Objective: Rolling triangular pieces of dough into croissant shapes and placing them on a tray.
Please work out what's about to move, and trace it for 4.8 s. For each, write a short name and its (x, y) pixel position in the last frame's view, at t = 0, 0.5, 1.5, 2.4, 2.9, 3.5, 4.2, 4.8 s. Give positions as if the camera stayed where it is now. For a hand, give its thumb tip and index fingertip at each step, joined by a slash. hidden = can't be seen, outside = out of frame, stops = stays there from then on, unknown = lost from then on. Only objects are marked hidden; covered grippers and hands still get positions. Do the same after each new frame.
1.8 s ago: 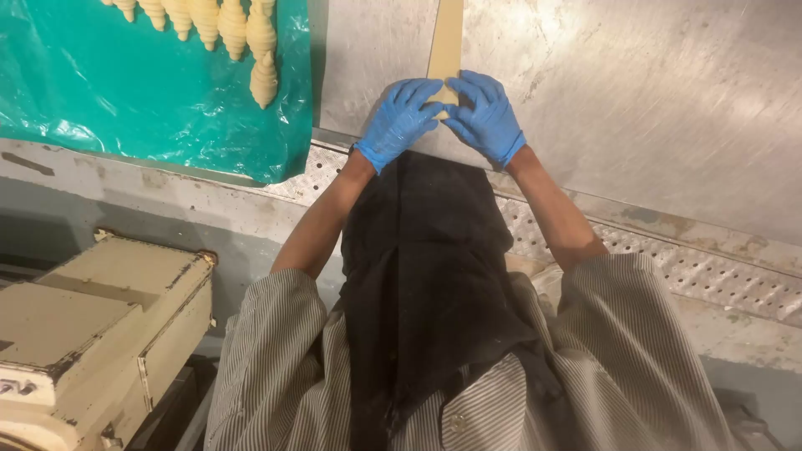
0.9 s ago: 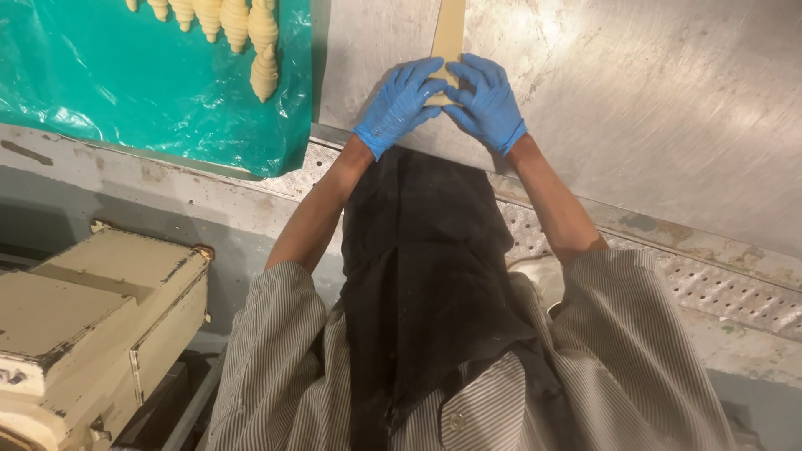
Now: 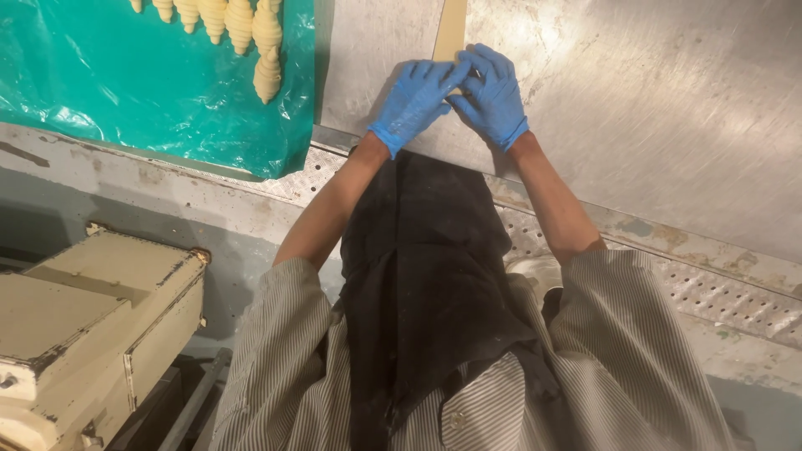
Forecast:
croissant dough piece: (450, 56) (464, 69) (510, 127) (516, 130) (516, 128) (523, 129) (529, 129) (515, 129)
left hand: (445, 108)/(465, 64) (457, 77)/(461, 52) (499, 146)/(508, 106) (505, 148)/(520, 115) (512, 152)/(525, 117) (518, 155)/(529, 119) (517, 152)/(538, 113) (507, 158)/(524, 115)
right hand: (447, 100)/(454, 79) (459, 102)/(461, 53) (524, 152)/(541, 137) (533, 151)/(549, 139) (530, 148)/(546, 141) (536, 148)/(553, 142) (550, 152)/(557, 148) (534, 150)/(535, 150)

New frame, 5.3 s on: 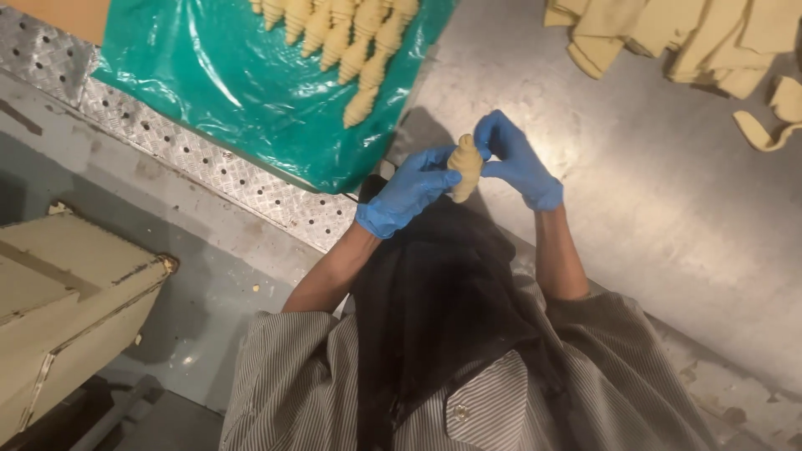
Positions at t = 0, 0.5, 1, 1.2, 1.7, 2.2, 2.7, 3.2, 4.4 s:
croissant dough piece: (465, 167) (339, 80) (308, 91) stops
croissant dough piece: hidden hidden hidden hidden (774, 59) outside (634, 137) (580, 176) (548, 161)
flat dough triangle: hidden hidden hidden hidden hidden hidden (639, 136) (587, 177) (583, 180)
left hand: (456, 176)/(469, 153) (350, 83)/(341, 68) (381, 89)/(338, 47) (415, 109)/(396, 77) (502, 188)/(505, 143) (707, 98)/(744, 33) (616, 152)/(628, 123) (571, 175)/(582, 163) (532, 151)/(547, 147)
right hand: (471, 169)/(481, 143) (509, 140)/(503, 131) (706, 133)/(709, 136) (761, 81)/outside (789, 72)/outside outside (638, 150)/(660, 131) (595, 183)/(609, 172) (601, 193)/(588, 182)

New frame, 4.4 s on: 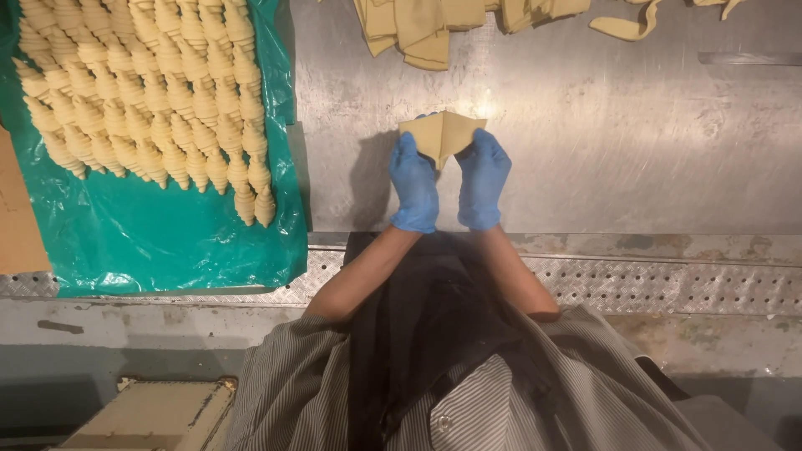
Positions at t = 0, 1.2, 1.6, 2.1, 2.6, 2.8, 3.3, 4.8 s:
croissant dough piece: (426, 134) (353, 148) (378, 144) (376, 166) (371, 169) (371, 169) (369, 155) (370, 146)
left hand: (406, 135)/(419, 124) (368, 161)/(333, 135) (387, 159)/(361, 130) (383, 196)/(371, 188) (397, 217)/(374, 208) (407, 230)/(370, 206) (422, 222)/(386, 178) (400, 206)/(350, 178)

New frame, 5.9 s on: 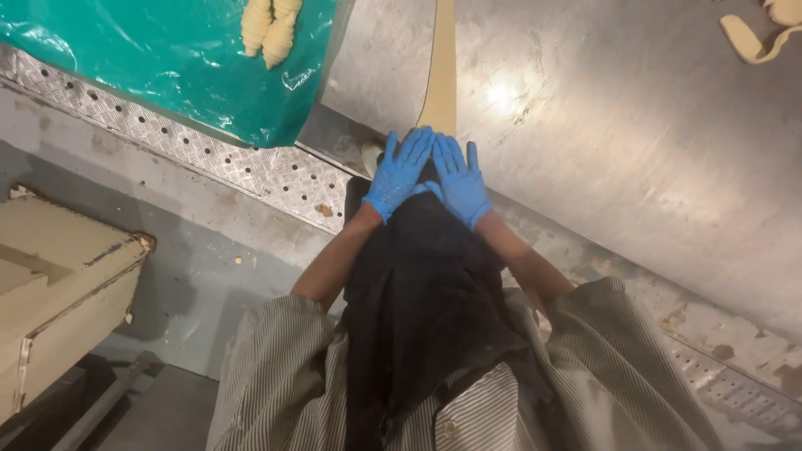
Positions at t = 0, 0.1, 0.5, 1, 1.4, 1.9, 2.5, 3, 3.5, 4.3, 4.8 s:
croissant dough piece: (440, 88) (439, 86) (440, 87) (438, 77) (433, 84) (435, 81) (436, 79) (440, 73) (442, 61) (490, 103) (503, 134)
left hand: (428, 186)/(432, 134) (424, 186)/(431, 133) (428, 173)/(434, 122) (434, 176)/(432, 113) (424, 131)/(430, 110) (427, 121)/(428, 100) (426, 123)/(432, 106) (431, 117)/(438, 95) (439, 111)/(448, 74) (472, 101)/(483, 90) (502, 146)/(511, 121)
right hand: (425, 184)/(436, 141) (423, 181)/(435, 138) (419, 173)/(437, 128) (426, 152)/(439, 109) (431, 135)/(436, 121) (432, 134)/(435, 114) (435, 124)/(439, 109) (437, 115)/(442, 102) (438, 107)/(445, 89) (505, 104)/(513, 101) (516, 140)/(533, 135)

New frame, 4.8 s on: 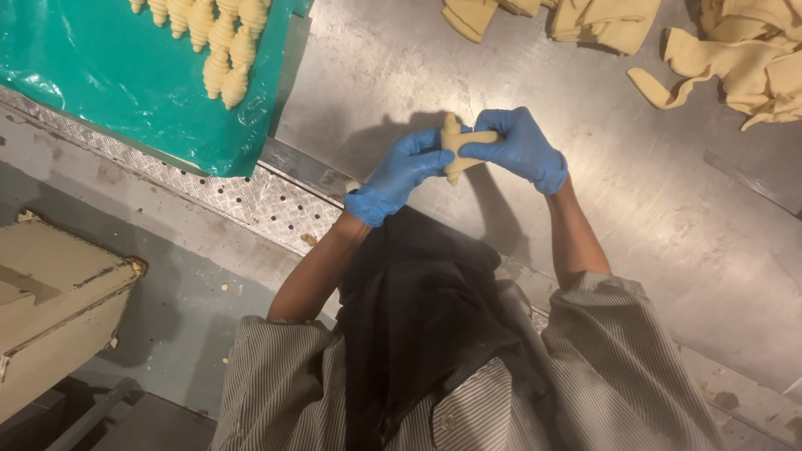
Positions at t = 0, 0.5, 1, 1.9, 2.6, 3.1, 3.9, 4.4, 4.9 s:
croissant dough piece: (454, 148) (446, 163) (441, 163) (455, 157) (424, 111) (392, 96) (283, 4) (277, 31) (204, 45)
left hand: (450, 156)/(458, 136) (443, 170)/(449, 145) (437, 173)/(449, 149) (448, 161)/(465, 143) (408, 119)/(429, 93) (382, 104)/(403, 78) outside (260, 31)/(279, 13) (219, 58)/(201, 27)
right hand: (462, 151)/(478, 148) (459, 168)/(476, 161) (450, 173)/(466, 166) (464, 169)/(480, 166) (442, 120)/(456, 122) (406, 107)/(419, 112) (313, 4)/outside (303, 14)/outside (413, 17)/(410, 3)

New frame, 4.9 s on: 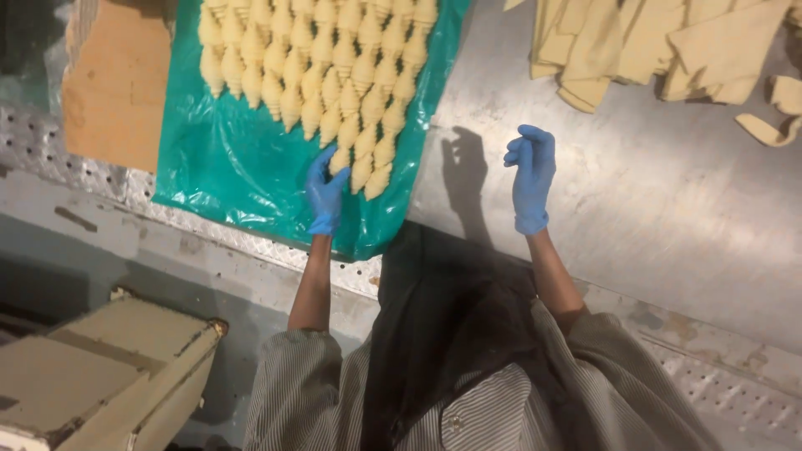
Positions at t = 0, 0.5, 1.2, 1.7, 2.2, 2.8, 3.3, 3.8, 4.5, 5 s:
croissant dough piece: (338, 160) (371, 153) stops
flat dough triangle: (724, 44) (724, 44) outside (780, 50) (543, 183) (541, 195) (543, 191) (539, 190) (552, 164) (548, 164)
left hand: (350, 169)/(336, 146) (402, 162)/(380, 135) (530, 202)/(538, 184) (556, 209)/(557, 186) (536, 204)/(537, 204) (540, 239)/(531, 245) (542, 264)/(547, 219) stops
right hand: (524, 142)/(521, 130) (722, 115)/(770, 97) (734, 82)/(789, 41) outside (581, 223)/(580, 214) (558, 168)/(543, 169) (554, 170)/(538, 171) (555, 161)/(539, 163) (591, 90)/(578, 93) unknown

